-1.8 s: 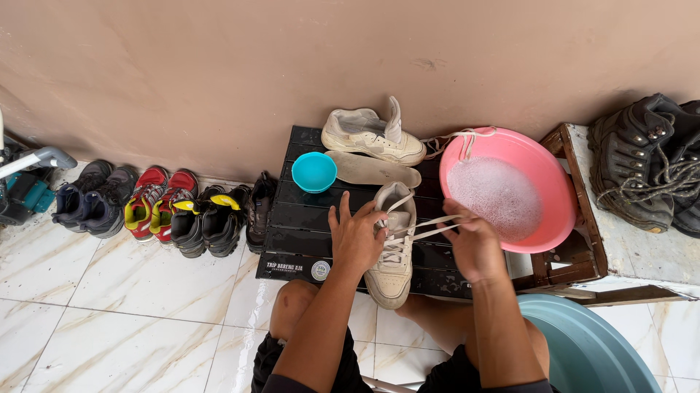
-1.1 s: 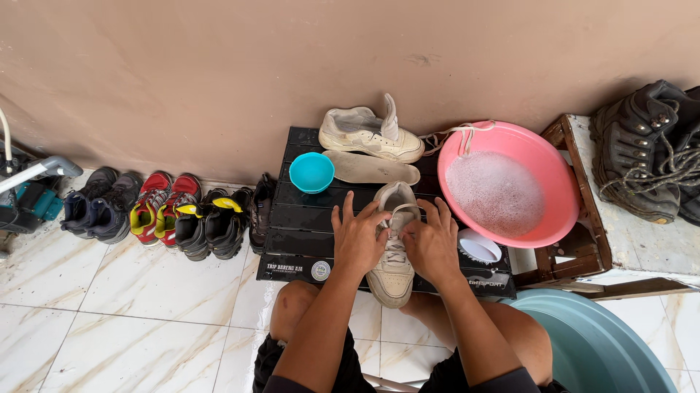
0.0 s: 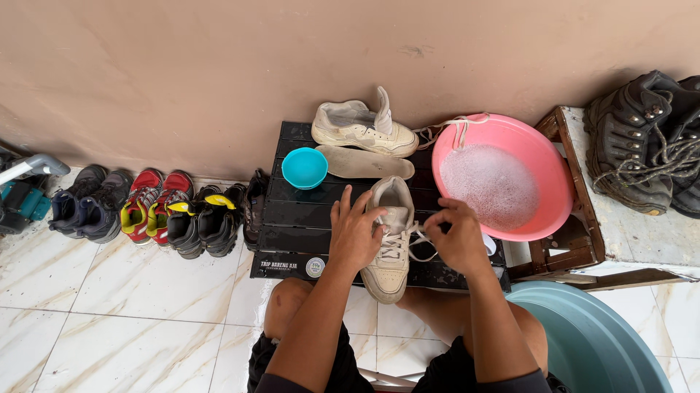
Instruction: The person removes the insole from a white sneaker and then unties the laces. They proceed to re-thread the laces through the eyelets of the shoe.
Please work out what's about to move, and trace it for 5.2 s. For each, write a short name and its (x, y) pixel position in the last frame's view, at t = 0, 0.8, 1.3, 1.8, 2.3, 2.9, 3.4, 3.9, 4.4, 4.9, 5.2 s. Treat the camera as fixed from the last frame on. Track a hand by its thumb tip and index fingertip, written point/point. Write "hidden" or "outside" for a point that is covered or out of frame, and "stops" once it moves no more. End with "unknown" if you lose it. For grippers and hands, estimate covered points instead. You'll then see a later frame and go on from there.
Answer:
white shoelace: (409, 237) (387, 238) (389, 239) (385, 240) (384, 238) (380, 236) (382, 238) (385, 233) (420, 229) (408, 232) (390, 235)
left hand: (382, 229)/(386, 217) (376, 234)/(376, 232) (384, 241)/(384, 232) (375, 230)/(372, 228) (372, 242)/(372, 240) (367, 232)/(362, 216) (361, 231)/(360, 228) (383, 211)/(390, 217) (365, 231)/(368, 230) (367, 234)/(369, 228) (375, 233)/(371, 228)
right hand: (435, 226)/(431, 221) (405, 219)/(412, 209) (403, 220)/(406, 207) (404, 220)/(407, 208) (405, 220)/(408, 208) (404, 221)/(407, 207) (403, 223)/(406, 206) (397, 224)/(397, 219) (507, 211)/(504, 212) (431, 216)/(434, 191) (401, 221)/(419, 193)

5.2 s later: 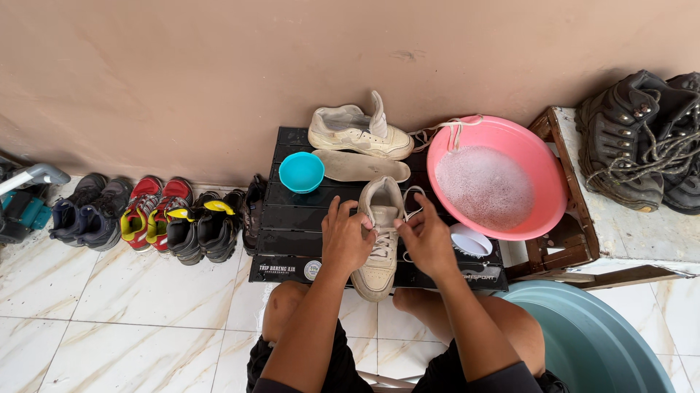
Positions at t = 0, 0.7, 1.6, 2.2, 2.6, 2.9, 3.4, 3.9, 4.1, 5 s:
white shoelace: (388, 237) (391, 237) (389, 235) (381, 237) (381, 241) (382, 244) (376, 237) (367, 232) (362, 231) (384, 241)
left hand: (373, 234)/(370, 230) (372, 237)/(376, 230) (374, 231)/(375, 217) (361, 230)/(364, 225) (367, 231)/(365, 221) (382, 230)/(364, 230) (367, 214)/(368, 223) (298, 190)/(325, 210) (282, 192)/(306, 209) (375, 234)/(368, 229)
right hand: (399, 223)/(416, 195) (409, 229)/(416, 205) (409, 230)/(411, 210) (403, 227)/(401, 209) (404, 222)/(405, 211) stops

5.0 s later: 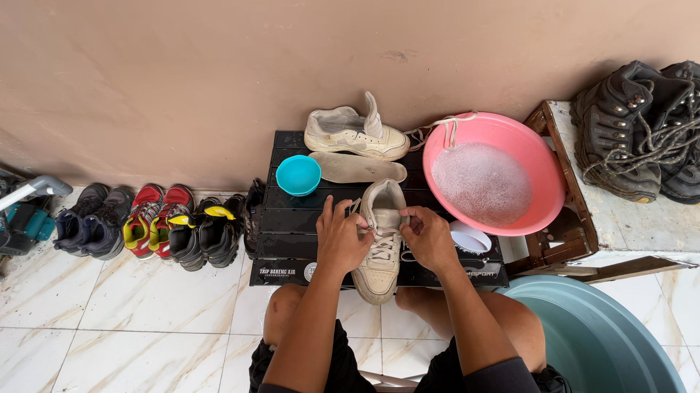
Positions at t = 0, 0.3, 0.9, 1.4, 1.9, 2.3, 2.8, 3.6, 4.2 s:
white shoelace: (381, 240) (379, 239) (367, 235) (361, 231) (341, 235) (354, 232) (364, 239) (371, 237) (372, 238)
left hand: (372, 234)/(365, 229) (367, 230)/(361, 226) (338, 218)/(338, 215) (332, 215)/(333, 216) (296, 197)/(306, 213) (348, 222)/(345, 218) (366, 220)/(373, 208) (374, 223)/(373, 212) (372, 220)/(374, 211)
right hand: (405, 226)/(402, 213) (404, 226)/(402, 213) (403, 226)/(401, 213) (402, 224)/(401, 210) (402, 226)/(402, 214) (399, 225)/(400, 214) (373, 239)/(373, 232) (376, 231)/(381, 223) (380, 239)/(389, 237)

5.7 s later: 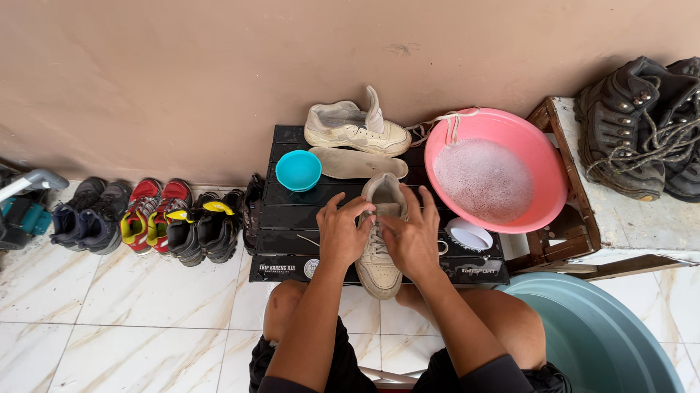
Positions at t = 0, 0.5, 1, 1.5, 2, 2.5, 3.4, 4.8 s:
white shoelace: (376, 236) (394, 228) (388, 230) (380, 240) (395, 232) (394, 231) (390, 239) (408, 233)
left hand: (372, 219)/(374, 208) (372, 219)/(375, 209) (372, 220)/(375, 210) (372, 220)/(375, 210) (373, 220)/(375, 211) (372, 219)/(375, 211) (373, 232)/(371, 209) (375, 234)/(373, 209)
right hand: (384, 229)/(381, 223) (422, 205)/(423, 205) (400, 218)/(399, 218) (381, 234)/(382, 229) (408, 217)/(412, 220) (410, 219)/(406, 214) (404, 215)/(403, 215) (424, 213)/(424, 215)

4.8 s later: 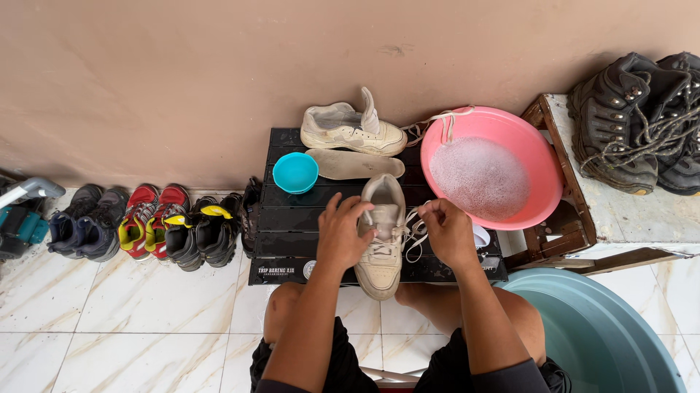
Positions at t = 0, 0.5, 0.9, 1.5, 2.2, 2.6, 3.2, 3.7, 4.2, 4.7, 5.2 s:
white shoelace: (407, 231) (397, 231) (402, 228) (395, 231) (390, 231) (388, 225) (395, 226) (401, 232) (355, 228) (362, 243) (404, 233)
left hand: (374, 234)/(372, 209) (392, 236)/(391, 224) (390, 252)/(386, 239) (379, 233)/(374, 233) (383, 226)/(377, 230) (377, 219)/(372, 226) (378, 224)/(371, 226) (386, 243)/(382, 248) (283, 198)/(284, 198) (286, 202)/(265, 194) (369, 240)/(362, 243)
right hand: (422, 212)/(422, 214) (398, 222)/(395, 224) (407, 235)/(402, 218) (404, 240)/(399, 204) (394, 237)/(395, 234) (397, 230)/(396, 225) (389, 285)/(383, 272) (386, 277)/(378, 272) (386, 274)/(385, 267) (398, 252)/(394, 238) (436, 227)/(433, 195)

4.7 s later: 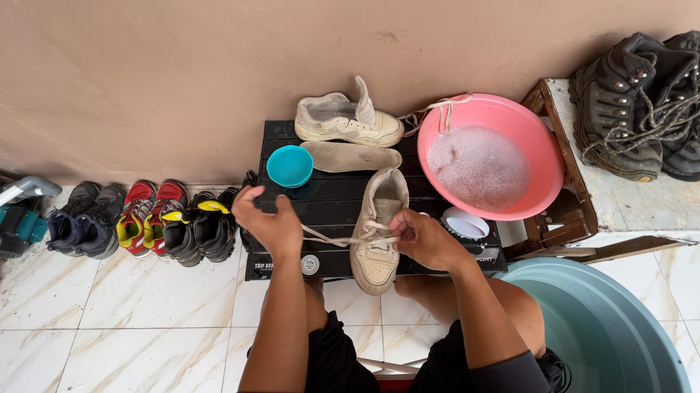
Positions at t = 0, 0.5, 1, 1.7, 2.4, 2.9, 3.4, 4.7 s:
white shoelace: (359, 238) (400, 227) (414, 226) (393, 234) (388, 231) (369, 230) (376, 227) (359, 222)
left hand: (281, 197)/(259, 190) (366, 234)/(359, 237) (377, 258)/(371, 257) (383, 232)/(379, 231) (379, 236)/(378, 227) (332, 220)/(329, 213) (360, 223)/(360, 221) (326, 206)/(321, 191)
right hand: (395, 246)/(391, 232) (432, 220)/(429, 188) (454, 206)/(453, 184) (398, 229)/(402, 198) (392, 234)/(394, 207) (393, 235)/(394, 206) (391, 236)/(391, 204) (384, 235)/(387, 202)

